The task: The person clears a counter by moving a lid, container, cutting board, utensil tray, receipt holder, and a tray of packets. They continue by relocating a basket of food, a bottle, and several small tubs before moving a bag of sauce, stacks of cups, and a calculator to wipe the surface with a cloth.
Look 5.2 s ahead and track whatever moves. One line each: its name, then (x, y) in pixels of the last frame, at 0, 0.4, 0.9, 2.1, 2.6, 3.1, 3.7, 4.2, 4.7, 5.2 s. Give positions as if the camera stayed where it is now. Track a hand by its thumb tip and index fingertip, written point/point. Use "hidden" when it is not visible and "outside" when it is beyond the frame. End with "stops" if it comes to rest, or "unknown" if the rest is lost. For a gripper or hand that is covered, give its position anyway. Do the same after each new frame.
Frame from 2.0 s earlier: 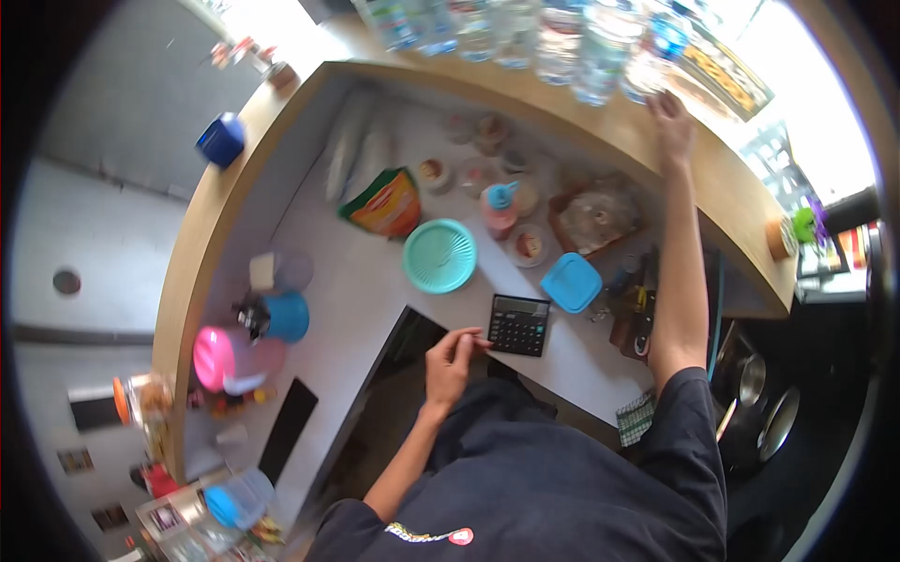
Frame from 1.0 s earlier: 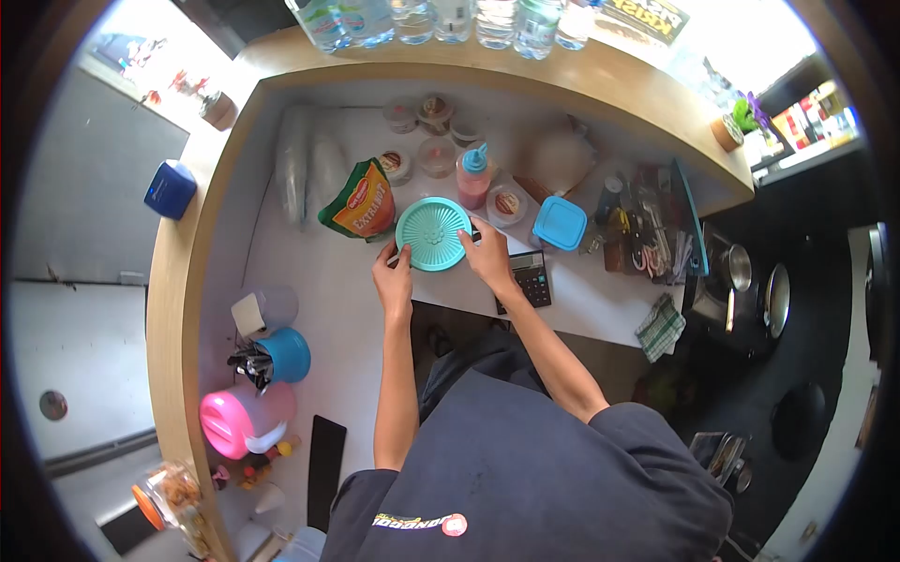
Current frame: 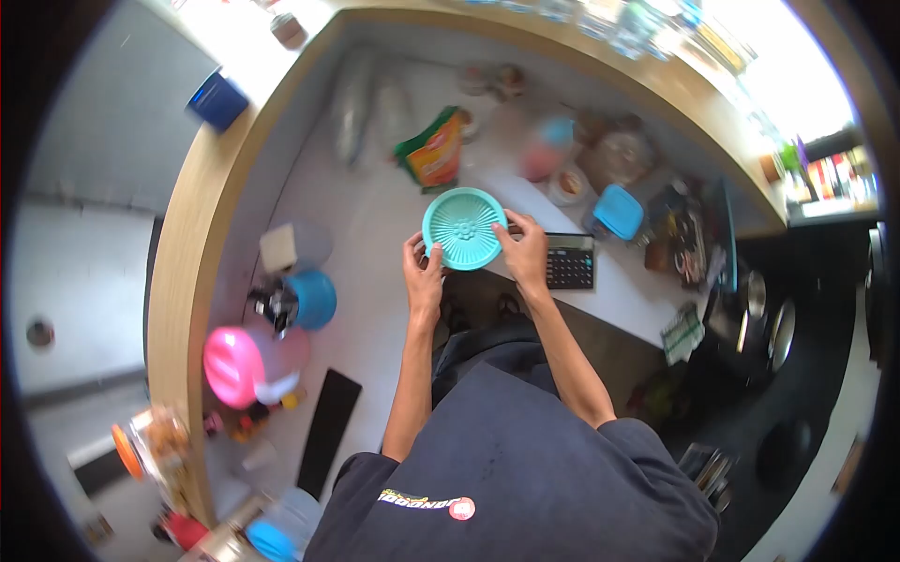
round container with teal lid: (464, 229) (390, 323) (313, 450) (301, 459) stops
square container with blue lid: (617, 212) (617, 212) (617, 212) (617, 212) (617, 212) (620, 213) (554, 225) (343, 392) (311, 435) (309, 433)
left hand: (438, 243)/(426, 233) (375, 360)/(362, 349) (313, 481)/(310, 473) (366, 435)/(374, 433) (546, 269)/(544, 260) (610, 211)/(600, 214) (553, 252)/(520, 230) (360, 405)/(344, 399) (324, 440)/(320, 436) (327, 442)/(333, 443)
right hand: (493, 226)/(503, 212) (409, 305)/(405, 286) (311, 434)/(306, 424) (421, 381)/(424, 368) (613, 274)/(615, 265) (627, 226)/(626, 221) (574, 230)/(567, 210) (360, 376)/(355, 363) (320, 422)/(314, 401) (317, 426)/(314, 405)

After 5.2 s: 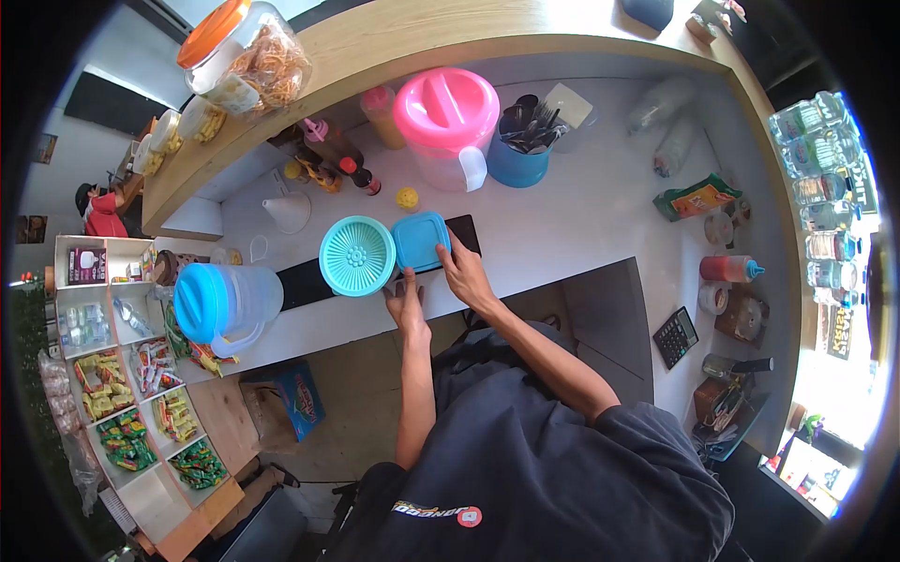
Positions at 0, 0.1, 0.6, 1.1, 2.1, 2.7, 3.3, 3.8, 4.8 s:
round container with teal lid: (357, 256) (357, 256) (333, 252) (306, 235) stops
square container with blue lid: (420, 242) (420, 242) (394, 231) (359, 213) (367, 211) stops
left hand: (407, 267)/(389, 274) (406, 268)/(370, 273) (372, 258)/(340, 253) (341, 239)/(305, 237) (556, 270)/(557, 268) (703, 389)/(695, 388) (714, 398)/(709, 393) (709, 391)/(706, 383) (711, 389)/(701, 391)
right hand: (438, 245)/(446, 226) (439, 244)/(446, 227) (413, 230)/(416, 215) (376, 212)/(379, 198) (618, 293)/(606, 288) (700, 433)/(697, 425) (709, 434)/(704, 425) (711, 433)/(704, 425) (721, 466)/(729, 461)

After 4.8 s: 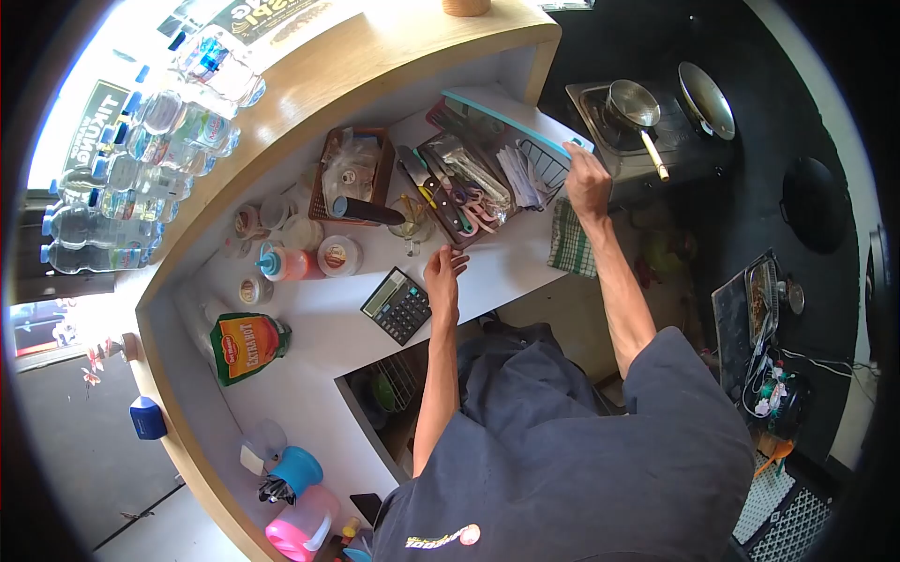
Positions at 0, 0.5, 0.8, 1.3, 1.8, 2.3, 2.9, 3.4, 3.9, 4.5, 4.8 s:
blue marbled cutting board: (520, 121) (586, 136) (565, 163) (389, 257) (315, 478) (365, 486) (363, 468) stops
left hand: (444, 245)/(456, 248) (510, 250)/(507, 235) (542, 248)/(527, 217) (396, 358)/(364, 328) (358, 518)/(340, 510) (399, 504)/(392, 501) (394, 489)/(386, 491) (391, 486)/(380, 490) (388, 489)/(381, 488) (447, 312)/(445, 297) (454, 243)/(448, 239)
right hand: (580, 158)/(568, 144) (671, 202)/(674, 192) (667, 228)/(661, 216) (535, 291)/(526, 260) (370, 461)/(360, 441) (388, 464)/(380, 457) (384, 444)/(379, 436) (381, 436)/(377, 426) (378, 433)/(376, 418) (494, 283)/(493, 277) (542, 216)/(538, 216)

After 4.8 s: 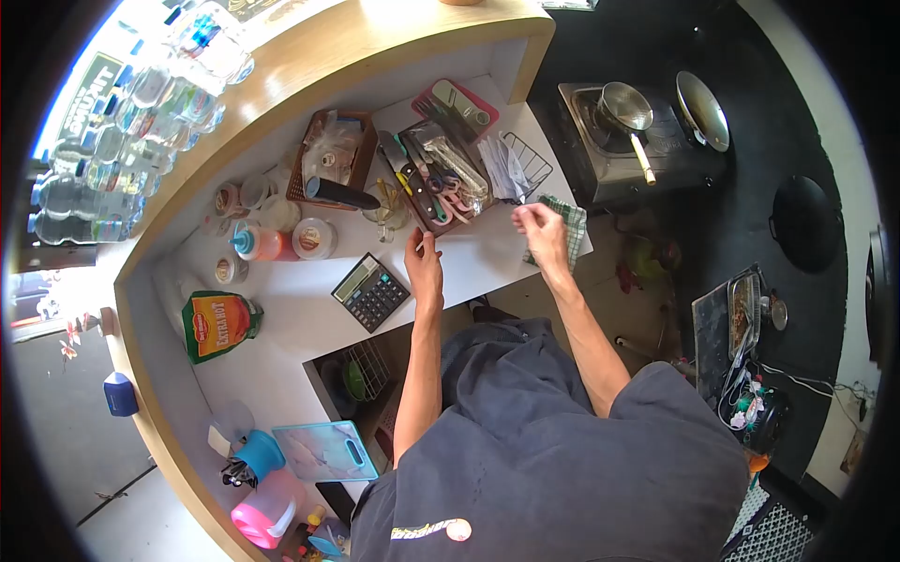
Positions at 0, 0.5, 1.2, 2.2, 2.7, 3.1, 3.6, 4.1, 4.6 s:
brown utensil tray: (437, 178) (439, 177) (448, 201) (482, 243) (401, 341) (322, 454) (308, 481) (304, 469) (305, 470)
left hand: (426, 231)/(422, 228) (421, 217)/(410, 215) (433, 244)/(424, 232) (462, 282)/(464, 272) (405, 388)/(403, 371) (346, 484)/(347, 466) (331, 499)/(335, 486) (326, 486)/(327, 475) (334, 512)/(332, 504)
right hand: (518, 209)/(515, 209) (491, 184)/(491, 187) (496, 213)/(494, 207) (528, 250)/(512, 252) (453, 336)/(440, 326) (334, 441)/(337, 429) (302, 467)/(316, 462) (297, 452)/(311, 447) (293, 443)/(300, 431)

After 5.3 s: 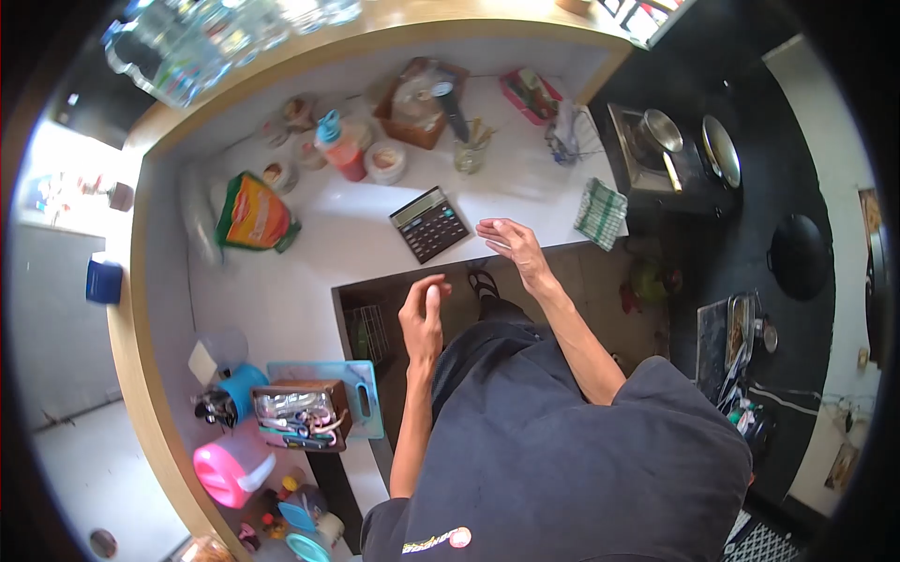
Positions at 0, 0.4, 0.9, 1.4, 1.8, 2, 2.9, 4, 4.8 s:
wire holder with receipts: (570, 135) (570, 135) (569, 136) (575, 136) (548, 142) (501, 164) (302, 338) (297, 351) (297, 351)
left hand: (433, 287)/(442, 279) (547, 170)/(545, 166) (567, 150)/(563, 149) (570, 152)/(568, 154) (548, 178)/(540, 176) (507, 210)/(496, 203) (326, 362)/(325, 359) (354, 353)/(355, 343) (512, 218)/(514, 212)
right hand: (499, 220)/(483, 224) (605, 174)/(600, 175) (601, 145)/(599, 142) (610, 153)/(607, 149) (598, 154)/(592, 143) (561, 169)/(553, 155) (317, 310)/(310, 305) (320, 309)/(315, 300) (542, 195)/(530, 197)

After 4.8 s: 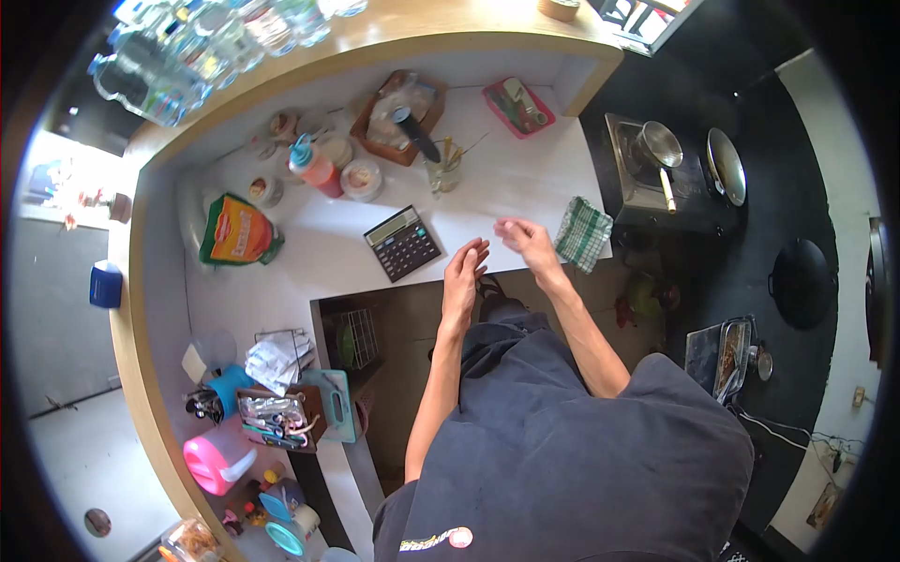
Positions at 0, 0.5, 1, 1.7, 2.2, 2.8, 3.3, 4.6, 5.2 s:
pink tray of packets: (519, 107) (519, 107) (516, 108) (528, 112) (477, 145) (305, 392) (264, 447) (258, 424) (258, 424)
left hand: (471, 247)/(479, 238) (505, 133)/(501, 130) (509, 125)/(503, 113) (519, 128)/(507, 115) (506, 199)/(456, 186) (346, 436)/(313, 433) (284, 479)/(270, 471) (296, 495)/(289, 484) (366, 257)/(376, 247)
right hand: (509, 221)/(500, 221) (559, 115)/(559, 110) (549, 116)/(544, 110) (562, 127)/(557, 121) (542, 142)/(528, 126) (336, 367)/(322, 355) (276, 431)/(270, 423) (274, 395)/(268, 382) (432, 237)/(433, 224)

